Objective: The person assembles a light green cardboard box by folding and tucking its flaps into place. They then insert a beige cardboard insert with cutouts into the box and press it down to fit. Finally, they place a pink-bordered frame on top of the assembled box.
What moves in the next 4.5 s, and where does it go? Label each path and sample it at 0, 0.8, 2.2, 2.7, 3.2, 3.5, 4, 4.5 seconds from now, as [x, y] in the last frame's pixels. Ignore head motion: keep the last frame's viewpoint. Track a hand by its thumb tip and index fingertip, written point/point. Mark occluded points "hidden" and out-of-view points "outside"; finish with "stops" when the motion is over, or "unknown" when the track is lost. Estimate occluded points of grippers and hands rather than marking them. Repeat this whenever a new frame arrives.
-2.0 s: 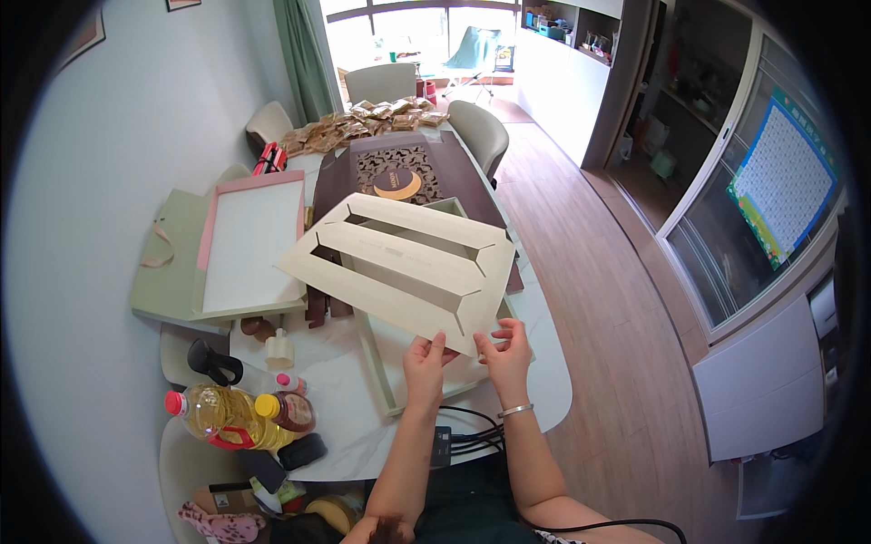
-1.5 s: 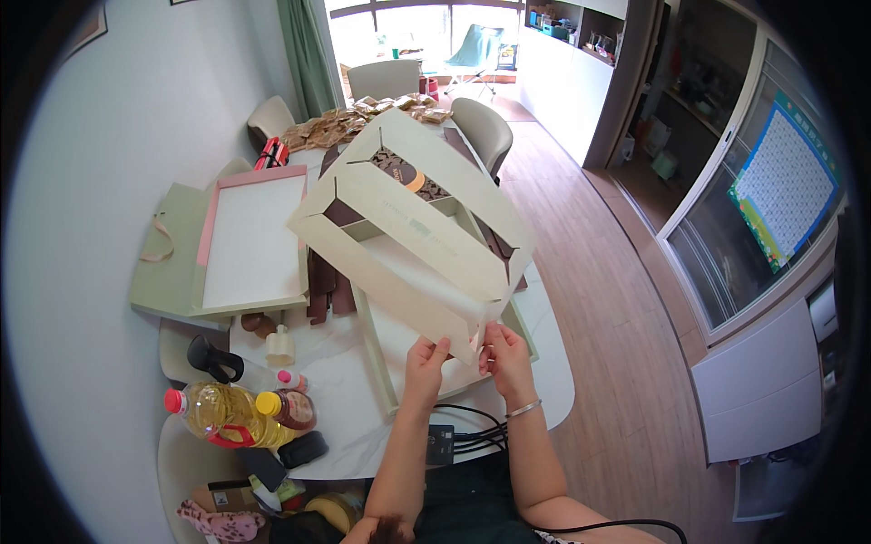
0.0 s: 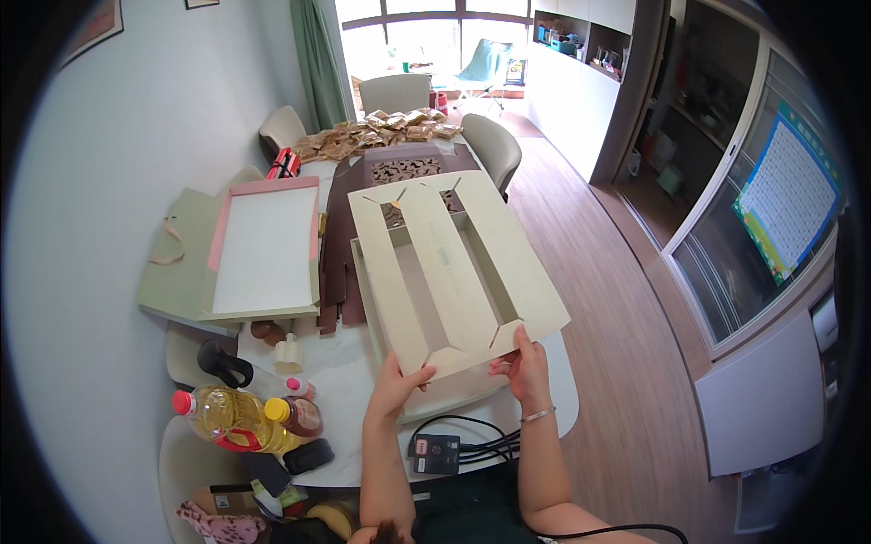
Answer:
beige cardboard insert with cutouts: [449, 269] [437, 269] [433, 277] [458, 264] [459, 285] [462, 280] [461, 268] [420, 279]
left hand: [434, 366]/[425, 352] [392, 341]/[368, 331] [462, 359]/[464, 350] [448, 372]/[449, 357] [427, 368]/[423, 356] [420, 360]/[412, 347] [396, 342]/[383, 331] [357, 339]/[361, 332]
right hand: [520, 328]/[498, 334] [507, 333]/[495, 332] [470, 344]/[468, 364] [498, 328]/[482, 345] [527, 323]/[506, 334] [532, 325]/[508, 335] [530, 328]/[511, 332] [519, 334]/[505, 344]

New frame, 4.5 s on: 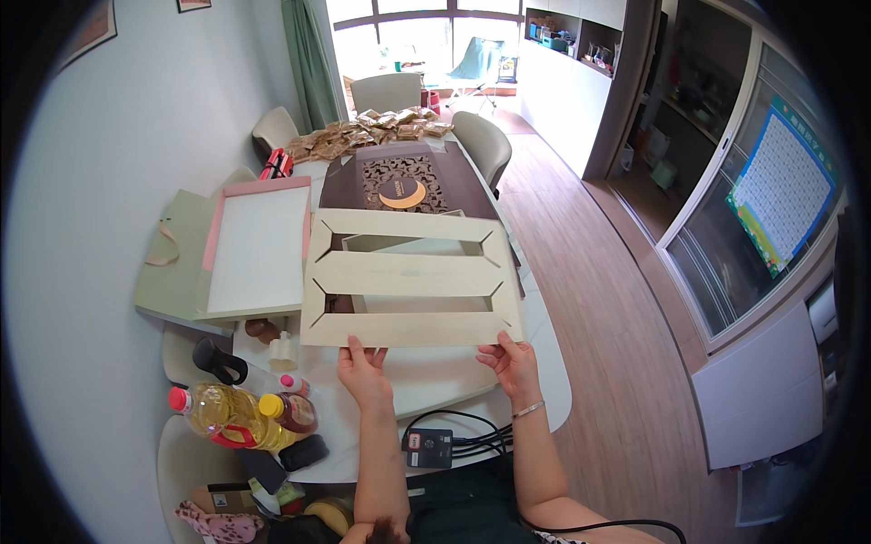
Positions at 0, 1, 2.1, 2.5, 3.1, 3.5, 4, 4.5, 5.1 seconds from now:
beige cardboard insert with cutouts: [410, 275] [415, 268] [437, 313] [434, 312] [431, 305] [426, 302] [431, 299] [422, 293] [416, 267]
light green cardboard box tray: [429, 307] [429, 307] [434, 312] [433, 312] [430, 304] [424, 302] [430, 300] [421, 295] [412, 268]
left hand: [348, 335]/[353, 329] [318, 267]/[333, 271] [376, 285]/[363, 288] [383, 290]/[355, 283] [395, 308]/[366, 284] [429, 410]/[425, 358] [425, 402]/[419, 371] [417, 391]/[412, 361] [400, 361]/[397, 332]
right hand: [509, 328]/[495, 338] [516, 314]/[529, 315] [492, 330]/[511, 304] [492, 329]/[509, 302] [485, 320]/[500, 296] [485, 365]/[490, 324] [497, 375]/[488, 344] [444, 382]/[428, 351] [428, 354]/[420, 330]

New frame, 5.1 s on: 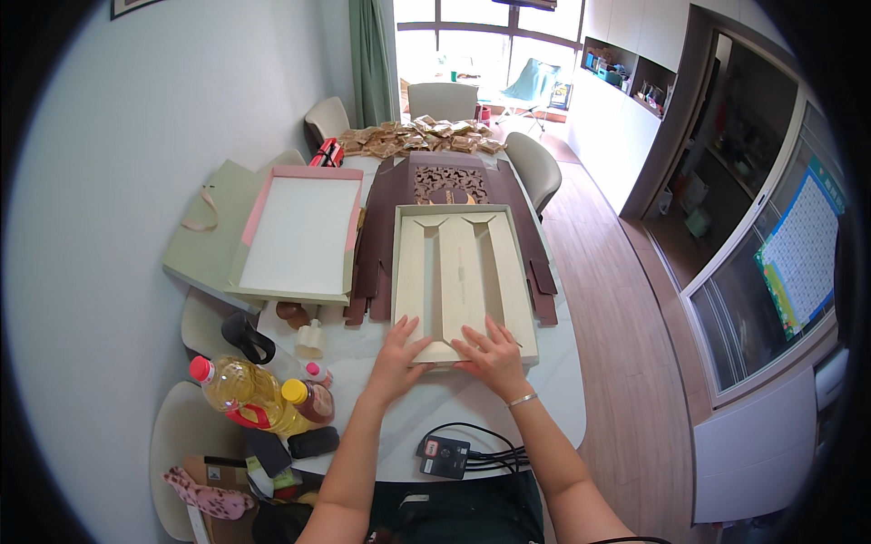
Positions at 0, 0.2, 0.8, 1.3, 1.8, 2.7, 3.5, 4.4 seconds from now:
beige cardboard insert with cutouts: [460, 279] [459, 280] [457, 276] [455, 280] [453, 279] [462, 301] [459, 308] [464, 312]
light green cardboard box tray: [460, 280] [459, 282] [458, 277] [456, 281] [454, 282] [462, 302] [459, 308] [464, 312]
left hand: [428, 368]/[431, 339] [429, 367]/[434, 342] [442, 365]/[439, 328] [471, 366]/[464, 329] [457, 373]/[473, 345] [435, 397]/[441, 381] [465, 399]/[452, 339] [407, 332]/[379, 304]
right hand: [457, 365]/[454, 341] [459, 366]/[455, 341] [487, 362]/[498, 327] [483, 366]/[491, 327] [496, 372]/[490, 336] [478, 380]/[490, 355] [510, 314]/[538, 287] [490, 400]/[490, 346]

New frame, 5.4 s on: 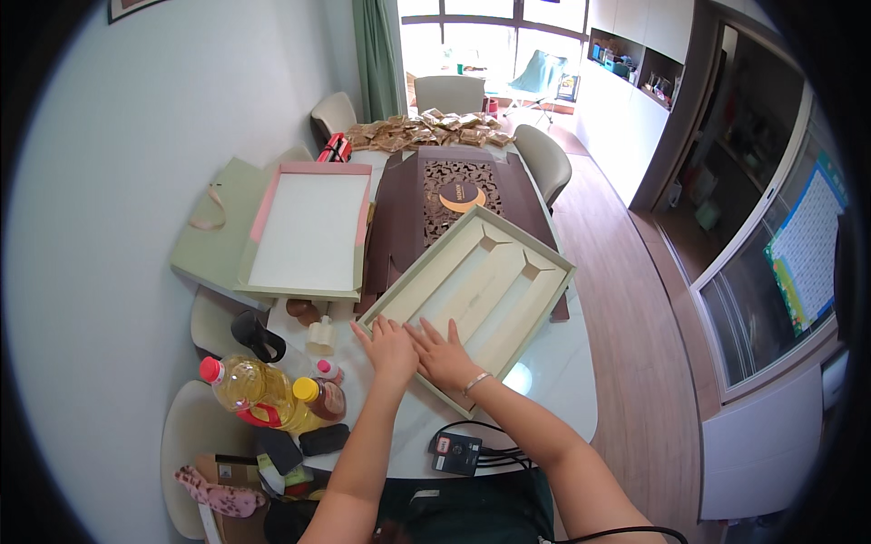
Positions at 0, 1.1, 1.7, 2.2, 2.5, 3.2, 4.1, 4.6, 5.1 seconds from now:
beige cardboard insert with cutouts: [470, 303] [471, 298] [473, 285] [481, 299] [474, 300] [472, 303] stops
left hand: [404, 336]/[389, 320] [494, 401]/[484, 347] [451, 374]/[466, 363] [417, 368]/[426, 360] [477, 383]/[481, 353] [538, 376]/[545, 339] [538, 376]/[536, 349] [530, 374]/[528, 358] [462, 383]/[454, 364]
right hand: [412, 360]/[406, 334] [487, 367]/[510, 315] [516, 354]/[521, 343] [482, 371]/[482, 364] [524, 331]/[540, 316] [555, 326]/[571, 322] [556, 336]/[576, 316] [533, 378]/[537, 347] [517, 374]/[515, 358]

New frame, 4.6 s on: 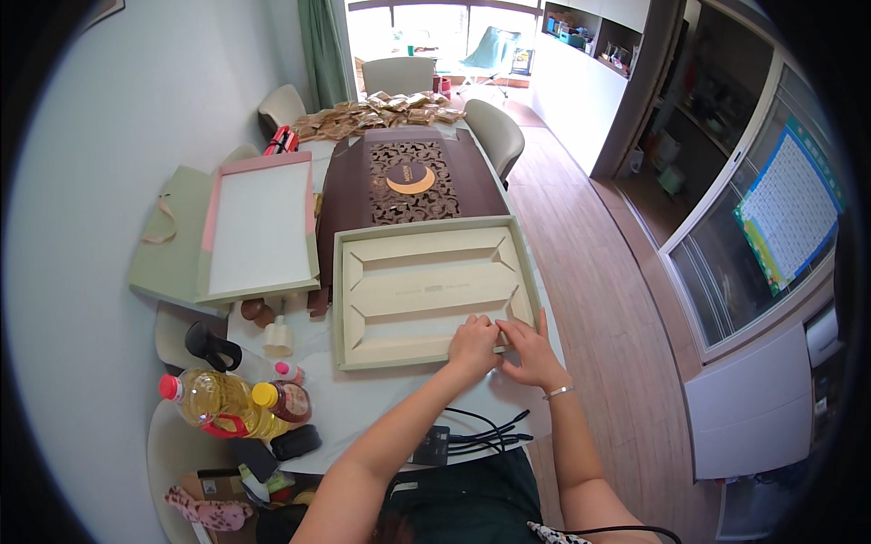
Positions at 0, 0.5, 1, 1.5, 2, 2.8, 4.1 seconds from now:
beige cardboard insert with cutouts: [433, 290] [434, 292] [446, 289] [461, 283] [449, 272] [454, 272] [457, 273]
light green cardboard box tray: [434, 291] [435, 294] [446, 289] [461, 283] [449, 272] [456, 272] [459, 273]
left hand: [497, 355]/[493, 339] [427, 371]/[416, 353] [425, 378]/[416, 363] [430, 397]/[444, 358] [447, 374]/[461, 349] [428, 372]/[432, 347] [451, 350]/[464, 320]
right hand: [499, 360]/[500, 327] [483, 357]/[479, 341] [471, 352]/[466, 344] [477, 352]/[476, 348] [502, 347]/[487, 329] [504, 354]/[495, 349] [508, 371]/[503, 358]

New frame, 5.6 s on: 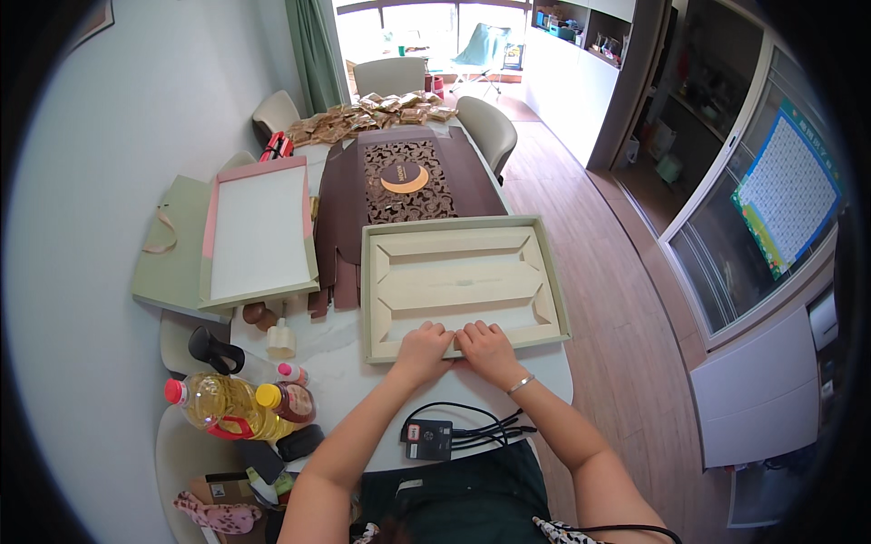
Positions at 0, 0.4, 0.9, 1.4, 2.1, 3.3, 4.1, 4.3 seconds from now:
beige cardboard insert with cutouts: [460, 284] [463, 282] [463, 276] [460, 267] [455, 265] [457, 271] [454, 294] [454, 293]
light green cardboard box tray: [461, 287] [463, 284] [463, 276] [458, 267] [456, 265] [457, 271] [454, 295] [454, 296]
left hand: [453, 364]/[451, 342] [459, 371]/[451, 352] [436, 373]/[447, 348] [460, 365]/[460, 352] [424, 356]/[426, 342] [397, 330]/[404, 322] [399, 328]/[403, 316] [404, 312]/[397, 290]
right hand: [462, 362]/[465, 340] [475, 358]/[469, 343] [502, 329]/[492, 329] [476, 362]/[472, 335] [489, 351]/[486, 337] [470, 366]/[461, 346] [432, 372]/[430, 370] [418, 334]/[414, 321]

